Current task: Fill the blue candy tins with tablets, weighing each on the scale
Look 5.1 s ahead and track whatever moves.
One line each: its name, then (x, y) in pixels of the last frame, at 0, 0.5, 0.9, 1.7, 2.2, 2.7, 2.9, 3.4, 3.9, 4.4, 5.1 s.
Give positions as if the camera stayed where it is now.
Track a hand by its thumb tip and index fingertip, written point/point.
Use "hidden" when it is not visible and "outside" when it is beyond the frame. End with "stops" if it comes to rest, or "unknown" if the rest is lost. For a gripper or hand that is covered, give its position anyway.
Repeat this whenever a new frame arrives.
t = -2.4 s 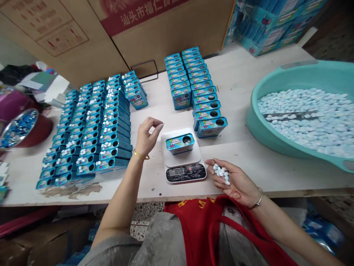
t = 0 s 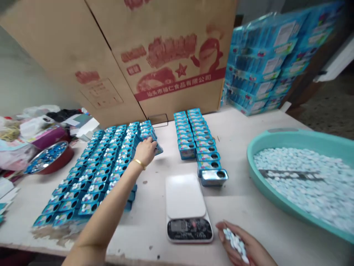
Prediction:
blue candy tin: (157, 149) (193, 190) (188, 189) stops
handful of white tablets: hidden (241, 260) outside (235, 255) (221, 220) (250, 261) outside outside (233, 234) (237, 236) outside
left hand: (158, 151)/(157, 151) (199, 200)/(197, 190) outside/(242, 259) (225, 244)/(225, 238) (195, 190)/(198, 190) (242, 256)/(244, 241) outside/(252, 264) (242, 260)/(243, 255) (192, 187)/(194, 184) (177, 198)/(187, 192) outside/(239, 262)

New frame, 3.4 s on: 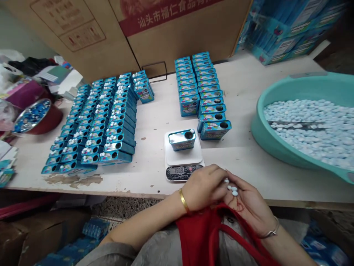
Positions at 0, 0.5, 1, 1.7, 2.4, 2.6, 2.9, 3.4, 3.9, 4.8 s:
blue candy tin: (182, 140) (182, 140) (182, 140) (182, 140) (182, 140) (178, 124) (186, 108) (187, 113) stops
blue candy tin: (145, 93) (145, 93) (145, 93) (145, 93) (145, 93) (145, 93) (145, 93) (142, 91) (153, 132) (158, 143)
handful of white tablets: (232, 189) (223, 168) (226, 170) (231, 196) (219, 179) (219, 175) (223, 172) (200, 154) (193, 158) (222, 180)
left hand: (228, 185)/(229, 182) (190, 132)/(191, 129) (173, 141)/(184, 135) (223, 192)/(223, 188) (189, 142)/(186, 126) (182, 126)/(181, 116) (189, 110)/(189, 100) (142, 89)/(141, 85) (151, 126)/(149, 127) unknown
right hand: (223, 175)/(223, 171) (219, 157)/(213, 152) (224, 159)/(215, 153) (218, 179)/(218, 177) (213, 168)/(208, 167) (213, 165)/(208, 164) (216, 159)/(210, 159) (193, 144)/(190, 149) (187, 148)/(185, 149) (213, 170)/(210, 173)

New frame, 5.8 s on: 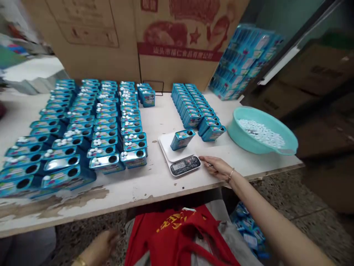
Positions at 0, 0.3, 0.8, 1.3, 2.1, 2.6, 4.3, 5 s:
handful of white tablets: (221, 154) (217, 148) (207, 137) hidden hidden hidden hidden hidden
handful of white tablets: hidden hidden hidden hidden hidden hidden (270, 121) (210, 172)
left hand: (125, 236)/(122, 247) (151, 203)/(150, 202) (166, 187)/(167, 184) (175, 183)/(176, 182) (177, 157)/(176, 156) (176, 144)/(178, 135) unknown
right hand: (202, 157)/(200, 159) (197, 161)/(194, 164) (204, 137)/(203, 139) (188, 132)/(185, 131) (206, 120)/(201, 120) (201, 155)/(193, 157) (275, 111)/(270, 111) (204, 160)/(193, 159)

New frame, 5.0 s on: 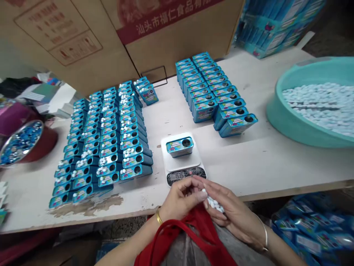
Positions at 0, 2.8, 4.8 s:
blue candy tin: (148, 95) (148, 91) (177, 142)
handful of white tablets: (213, 202) hidden (214, 187)
left hand: (209, 194)/(207, 193) (149, 90)/(149, 92) (194, 168)/(195, 156)

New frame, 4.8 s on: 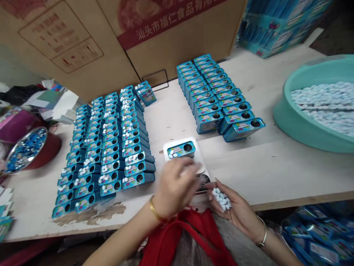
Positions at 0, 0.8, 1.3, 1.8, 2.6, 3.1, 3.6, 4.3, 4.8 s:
blue candy tin: (181, 151) (190, 143) (213, 123) hidden hidden hidden hidden hidden hidden
blue candy tin: (147, 95) (147, 95) (147, 95) (147, 94) (177, 148) stops
handful of white tablets: (222, 199) (226, 192) (232, 180) (223, 175) (209, 168) hidden hidden (203, 183) (208, 183)
left hand: (200, 179)/(201, 167) (191, 149)/(191, 136) (207, 123)/(207, 110) (149, 90)/(148, 90) (181, 152)/(177, 144) (223, 204)/(222, 201) (223, 203)/(220, 203) (179, 154)/(177, 144) (179, 169)/(173, 147)
right hand: (216, 180)/(208, 187) (222, 174)/(212, 179) (228, 167)/(222, 170) unknown

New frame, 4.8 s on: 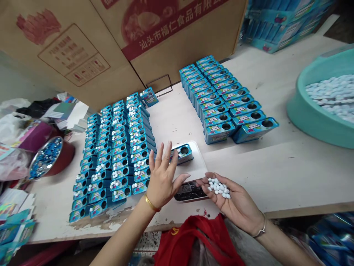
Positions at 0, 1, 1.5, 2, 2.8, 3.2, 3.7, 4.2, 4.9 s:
blue candy tin: (182, 154) (226, 134) (222, 139) stops
blue candy tin: (149, 98) (149, 98) (147, 93) (176, 139) (183, 157) (183, 157) (183, 157) (191, 157) (181, 154)
handful of white tablets: (219, 188) (242, 179) (240, 181) (239, 183) (251, 230) (248, 230) (218, 198) (204, 179) (200, 175)
left hand: (188, 174)/(181, 152) (228, 139)/(230, 124) (150, 89)/(148, 87) (175, 134)/(172, 135) (244, 227)/(242, 222) (240, 222)/(239, 220) (183, 173)/(169, 151) (185, 173)/(192, 170) (177, 170)/(185, 172)
right hand: (213, 177)/(209, 175) (234, 169)/(231, 166) unknown

